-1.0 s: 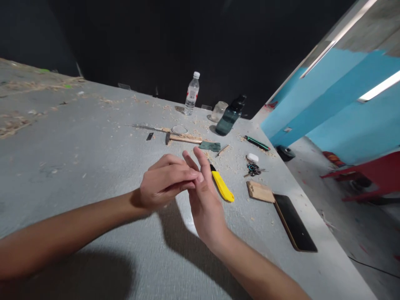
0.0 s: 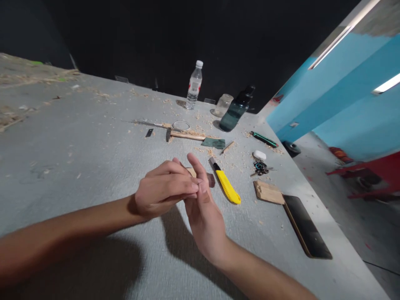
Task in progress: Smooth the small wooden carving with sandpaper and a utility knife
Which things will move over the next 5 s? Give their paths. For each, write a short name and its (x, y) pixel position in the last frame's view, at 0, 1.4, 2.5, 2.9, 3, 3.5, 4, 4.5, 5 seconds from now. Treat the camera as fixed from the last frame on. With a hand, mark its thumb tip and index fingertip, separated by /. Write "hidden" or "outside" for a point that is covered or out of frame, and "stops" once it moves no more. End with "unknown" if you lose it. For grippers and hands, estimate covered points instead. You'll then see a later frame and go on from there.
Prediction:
small wooden carving: (192, 172) (193, 173) (187, 179) (195, 175) (192, 176) (195, 177) (186, 180) (186, 180) (191, 177)
reddish-brown sandpaper: (211, 179) (178, 177) stops
left hand: (196, 196)/(204, 188) (182, 208)/(185, 188) (186, 211)/(186, 193) (184, 209)/(184, 190) stops
right hand: (204, 177)/(189, 155) (192, 180)/(195, 169) (183, 183)/(181, 173) (192, 177)/(191, 170) (189, 179)/(188, 171) (190, 178)/(187, 172) (184, 184)/(180, 176) (184, 185)/(180, 176) (187, 180)/(185, 173)

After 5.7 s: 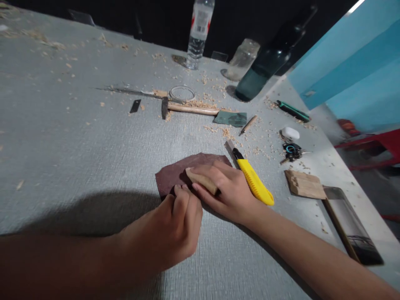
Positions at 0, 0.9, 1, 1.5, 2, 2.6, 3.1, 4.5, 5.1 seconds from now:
small wooden carving: (202, 181) (218, 167) (212, 173) (210, 173) (204, 180) (208, 176) (207, 176) (202, 182) (205, 180)
right hand: (196, 183)/(191, 172) (209, 166)/(206, 157) (204, 173)/(201, 163) (203, 173)/(200, 164) (196, 184)/(192, 173) (200, 178)/(196, 168) (198, 179)/(194, 168) (195, 189)/(188, 178) (198, 183)/(193, 172)

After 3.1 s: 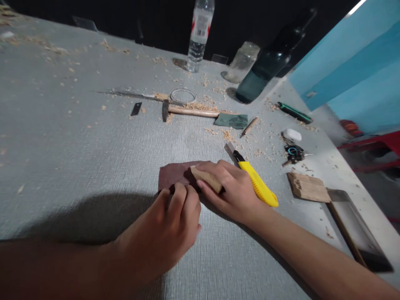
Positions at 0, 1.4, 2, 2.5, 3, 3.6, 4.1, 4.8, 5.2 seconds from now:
small wooden carving: (208, 179) (202, 185) (205, 183) (215, 176) (212, 177) (217, 176) (210, 175) (211, 175) (219, 182)
reddish-brown sandpaper: (182, 174) (180, 175) (181, 176) (184, 178) (183, 177) (189, 176) (184, 176) (186, 174) (190, 176)
left hand: (199, 218)/(195, 191) (196, 219)/(190, 200) (196, 219)/(192, 199) (196, 221)/(188, 203) (192, 216)/(189, 201) (191, 212)/(184, 210) (194, 215)/(186, 209) (199, 217)/(192, 198) (200, 218)/(198, 196)
right hand: (199, 183)/(194, 171) (196, 193)/(189, 181) (199, 187)/(194, 175) (206, 175)/(201, 166) (216, 192)/(218, 161) (392, 240)/outside (209, 184)/(206, 163) (205, 184)/(209, 161) (208, 185)/(209, 165)

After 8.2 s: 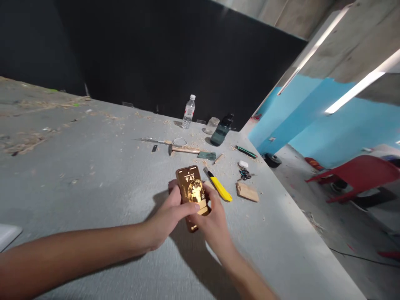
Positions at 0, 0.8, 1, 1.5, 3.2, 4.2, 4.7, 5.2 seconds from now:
small wooden carving: hidden (207, 190) (207, 190) (207, 190) (207, 190) (202, 192) (202, 192) (197, 187)
reddish-brown sandpaper: (173, 184) (173, 184) (173, 184) (173, 184) (173, 184) (184, 187) stops
smartphone: (193, 197) (186, 206) (186, 206) (187, 207) (279, 208) stops
left hand: (197, 206)/(198, 186) (183, 186)/(190, 190) (183, 186)/(189, 190) (183, 187)/(189, 190) (185, 206)/(183, 200) (189, 217)/(183, 203) (189, 216)/(184, 198) (186, 214)/(186, 198)
right hand: (189, 207)/(199, 186) (190, 221)/(191, 199) (191, 221)/(190, 199) (191, 223)/(190, 199) (279, 197)/(283, 196) (203, 192)/(202, 182) (199, 194)/(200, 181) (196, 189)/(189, 177)

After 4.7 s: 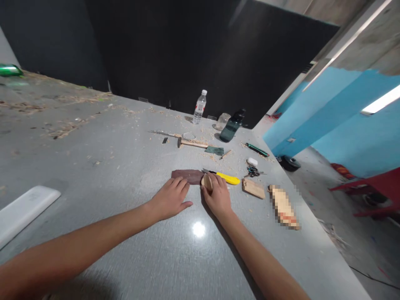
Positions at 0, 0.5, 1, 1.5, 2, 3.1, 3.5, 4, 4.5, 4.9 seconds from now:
small wooden carving: (206, 182) (201, 176) (195, 179) (194, 182) (196, 179) (204, 177) (196, 181) (203, 178) (196, 179) (197, 179)
left hand: (193, 203)/(189, 187) (190, 200)/(191, 187) (189, 198)/(189, 189) (187, 197)/(187, 190) stops
right hand: (204, 185)/(206, 172) (200, 178)/(195, 167) (194, 184)/(189, 169) (192, 184)/(185, 173) (192, 180)/(187, 174) (203, 178)/(196, 171) (193, 180)/(186, 177) (202, 175)/(195, 173) (194, 179)/(188, 178) (194, 178)/(190, 178)

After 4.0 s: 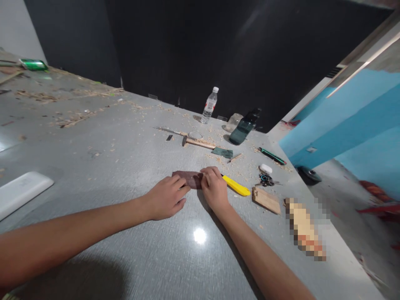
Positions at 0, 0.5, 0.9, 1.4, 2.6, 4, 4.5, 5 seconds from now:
small wooden carving: (206, 181) (198, 182) (199, 182) (199, 181) (201, 179) (200, 180) (198, 180) (203, 178)
right hand: (205, 177)/(198, 174) (195, 181)/(189, 179) (196, 180)/(191, 179) (199, 179)/(193, 178) (199, 178)/(192, 175) (197, 180)/(194, 170) (194, 180)/(191, 176) (199, 177)/(198, 171)

